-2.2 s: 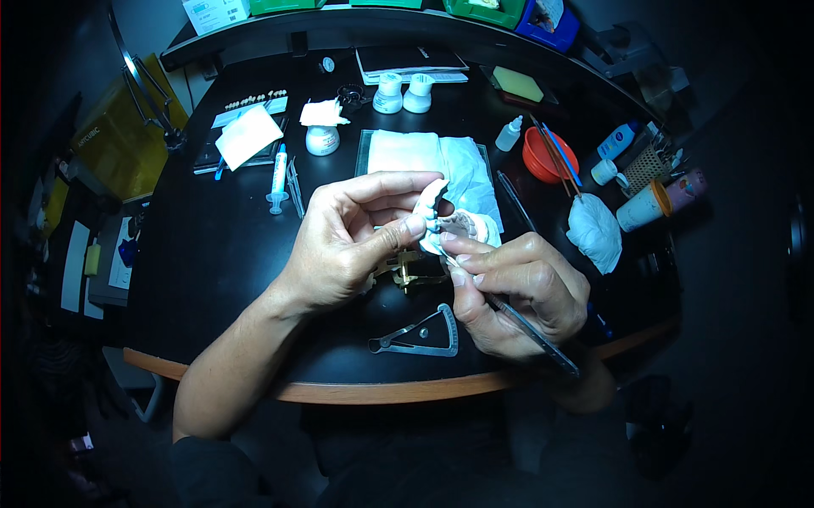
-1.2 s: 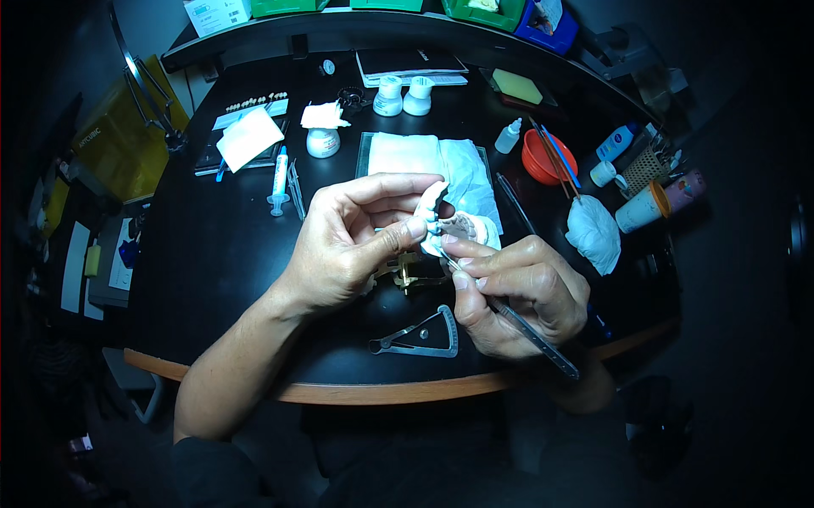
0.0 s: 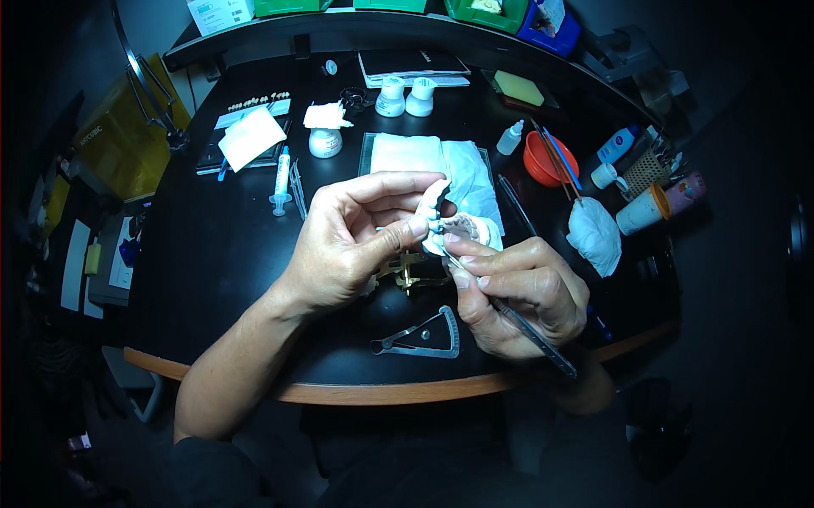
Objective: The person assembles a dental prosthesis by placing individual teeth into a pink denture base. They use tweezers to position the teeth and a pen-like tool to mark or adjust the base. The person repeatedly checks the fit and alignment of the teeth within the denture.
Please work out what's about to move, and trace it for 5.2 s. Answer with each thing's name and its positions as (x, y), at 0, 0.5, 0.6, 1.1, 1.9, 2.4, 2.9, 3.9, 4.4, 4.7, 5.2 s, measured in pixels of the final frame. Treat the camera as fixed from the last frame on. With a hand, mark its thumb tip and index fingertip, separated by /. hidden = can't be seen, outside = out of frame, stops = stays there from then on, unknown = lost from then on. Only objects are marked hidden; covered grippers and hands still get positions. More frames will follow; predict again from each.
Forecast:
white plaster dental arch model: (434, 216) (433, 219) (434, 219) (433, 215) (434, 215) (433, 217) (433, 217) (438, 239) stops
metal scalpel: (509, 312) (510, 312) (510, 312) (510, 312) (514, 309) (515, 307) (515, 307) (524, 271) stops
left hand: (426, 231)/(440, 178) (430, 228)/(441, 178) (430, 228)/(441, 178) (425, 230)/(438, 178) (428, 231)/(437, 175) (428, 228)/(440, 177) (428, 228)/(440, 177) (436, 247)/(448, 209) stops
right hand: (453, 278)/(481, 277) (456, 277)/(483, 279) (455, 276)/(483, 277) (454, 273)/(481, 277) (455, 273)/(490, 276) (457, 274)/(489, 275) (458, 272)/(489, 275) (467, 262)/(486, 260) stops

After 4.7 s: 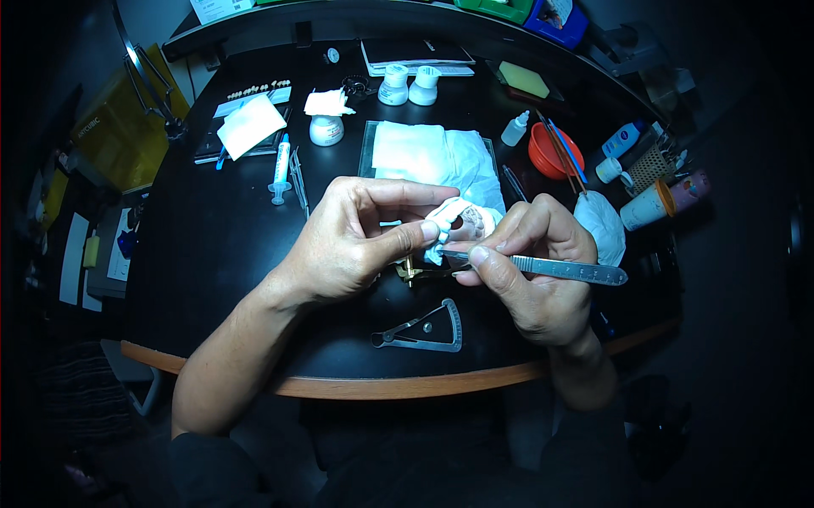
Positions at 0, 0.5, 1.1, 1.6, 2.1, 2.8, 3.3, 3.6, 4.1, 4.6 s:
metal scalpel: (532, 265) (532, 267) (532, 267) (529, 263) (532, 264) (533, 276) (526, 294) (524, 294) (522, 301) (518, 302)
right hand: (476, 251)/(495, 249) (475, 253)/(496, 250) (473, 254)/(494, 251) (471, 257)/(492, 254) (478, 258)/(502, 254) (476, 261)/(499, 258) (467, 270)/(492, 273) stops

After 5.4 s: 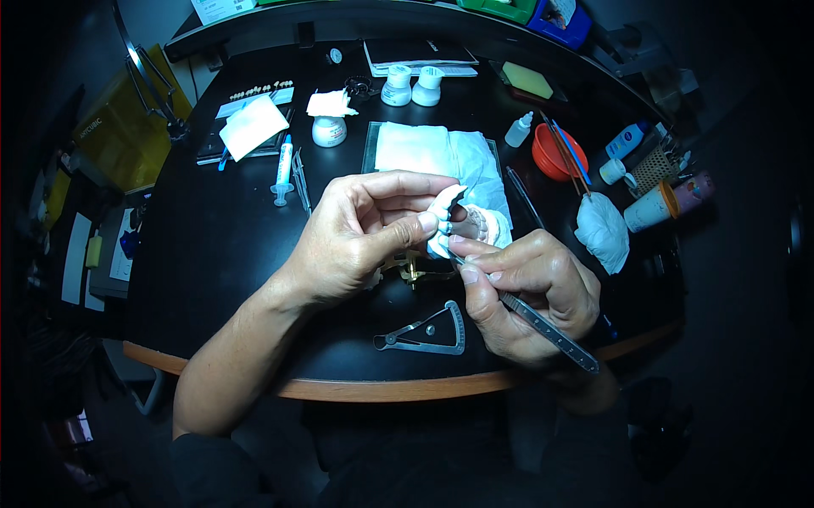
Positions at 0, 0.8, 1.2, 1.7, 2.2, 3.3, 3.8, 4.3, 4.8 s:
white plaster dental arch model: (443, 221) (442, 218) (443, 219) (445, 229) (446, 236) hidden (383, 112) (383, 136) (422, 182)
metal scalpel: (520, 307) (520, 305) (523, 303) (532, 275) (537, 272) (487, 296) (486, 299) (486, 303) (485, 307)
small metal tooth crown: (431, 330) (431, 330) (431, 330) (431, 330) (431, 330) (431, 330) (441, 297) (453, 255) (466, 205)
left hand: (439, 218)/(454, 182) (437, 218)/(453, 180) (437, 223)/(453, 182) (441, 234)/(456, 200) (444, 240)/(466, 212) (393, 141)/(379, 112) (393, 145)/(382, 109) (377, 138)/(377, 108) (415, 198)/(415, 148)
right hand: (465, 270)/(490, 274) (464, 270)/(492, 273) (468, 268)/(492, 272) (476, 259)/(499, 256) (483, 257)/(505, 255) (500, 304)/(505, 296) (454, 329)/(446, 327) (450, 325)/(448, 314) (472, 206)/(473, 196)

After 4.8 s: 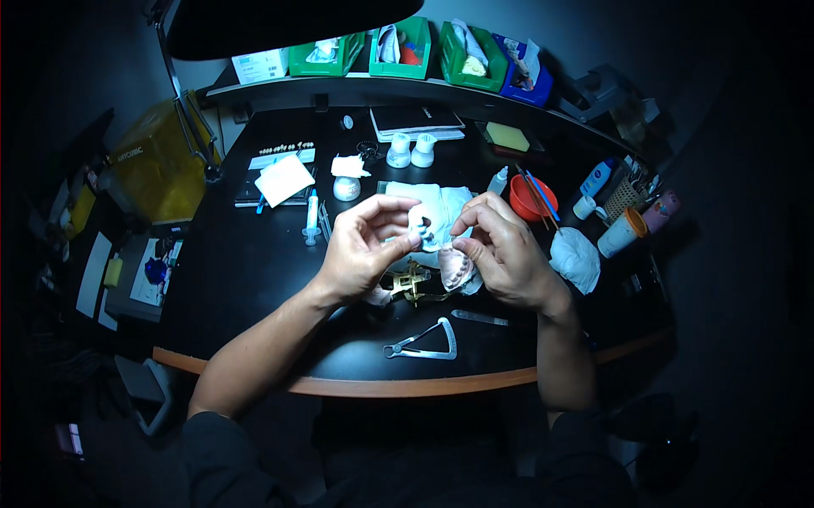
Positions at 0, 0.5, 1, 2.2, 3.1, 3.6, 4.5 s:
white plaster dental arch model: (421, 226) (418, 247) (419, 251) (427, 253) (419, 248) stops
small metal tooth crown: (452, 239) (433, 257) (432, 262) (437, 262) (432, 255) stops
left hand: (416, 237)/(416, 202) (414, 260)/(413, 222) (416, 266)/(413, 227) (418, 263)/(416, 228) (409, 260)/(404, 222) stops
right hand: (457, 241)/(457, 234) (440, 260)/(443, 252) (441, 267)/(443, 259) (447, 268)/(443, 264) (438, 272)/(436, 253) stops

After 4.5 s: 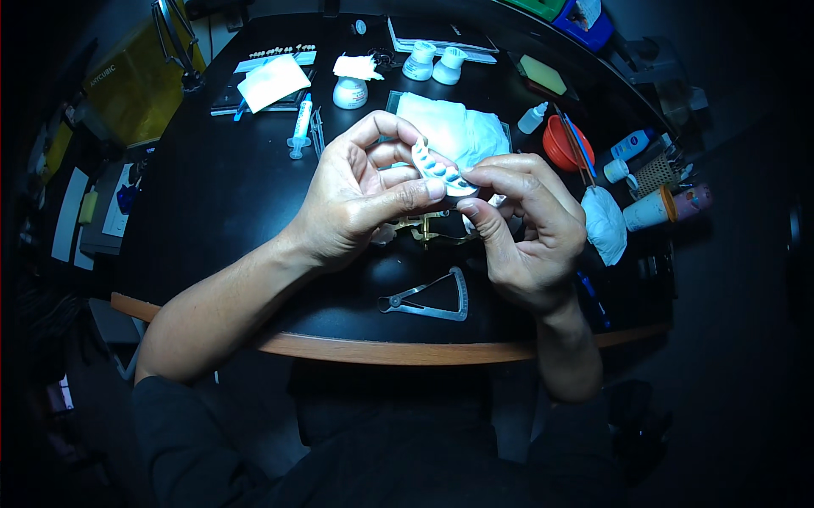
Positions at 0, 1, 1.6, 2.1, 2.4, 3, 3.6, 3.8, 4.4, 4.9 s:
white plaster dental arch model: (440, 173) (447, 180) (450, 188) (448, 187) (444, 184) (443, 189) (441, 199) (443, 198) (432, 186) (432, 186)
metal scalpel: (495, 272) (495, 272) (495, 272) (495, 272) (495, 272) (509, 275) (552, 272) (652, 230) (524, 252) (511, 263)
small metal tooth crown: (462, 182) (469, 187) (472, 201) (471, 200) (502, 194) (489, 298) stops
left hand: (432, 188)/(418, 137) (438, 198)/(430, 141) (441, 206)/(436, 153) (439, 207)/(435, 154) (435, 202)/(431, 150) (438, 203)/(428, 153) (443, 215)/(424, 161) (441, 212)/(420, 160) (433, 202)/(407, 156) (432, 200)/(411, 159)
right hand: (463, 203)/(466, 176) (487, 209)/(478, 181) (481, 206)/(477, 200) (483, 206)/(481, 200) (513, 202)/(512, 194) (524, 281)/(522, 264) (557, 279)/(552, 257) (614, 234)/(617, 218) (473, 239)/(491, 216) (472, 240)/(483, 225)

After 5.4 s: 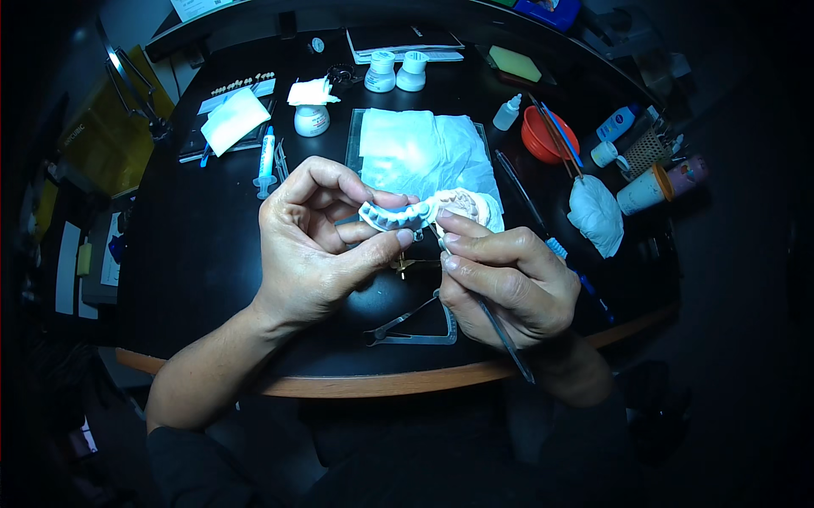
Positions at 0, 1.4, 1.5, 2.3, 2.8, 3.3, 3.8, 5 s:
white plaster dental arch model: (397, 217) (372, 261) (374, 257) (390, 206) (374, 195) (368, 192) (383, 190) (405, 204)
metal scalpel: (481, 302) (548, 284) (565, 280) (493, 264) (503, 279) (503, 279) (503, 279) hidden
small metal tooth crown: (479, 316) (479, 316) (479, 316) (479, 316) (479, 316) (479, 316) (479, 316) (451, 237)
left hand: (398, 233)/(369, 193) (399, 252)/(419, 236) (402, 259)/(429, 250) (387, 210)/(393, 168) (367, 204)/(373, 160) (361, 198)/(368, 153) (384, 196)/(390, 154) (405, 226)/(410, 167)
right hand: (441, 275)/(442, 260) (508, 248)/(516, 245) (531, 242)/(536, 240) (502, 277)/(513, 270) outside outside (494, 342)/(507, 343) (460, 250)/(462, 233)

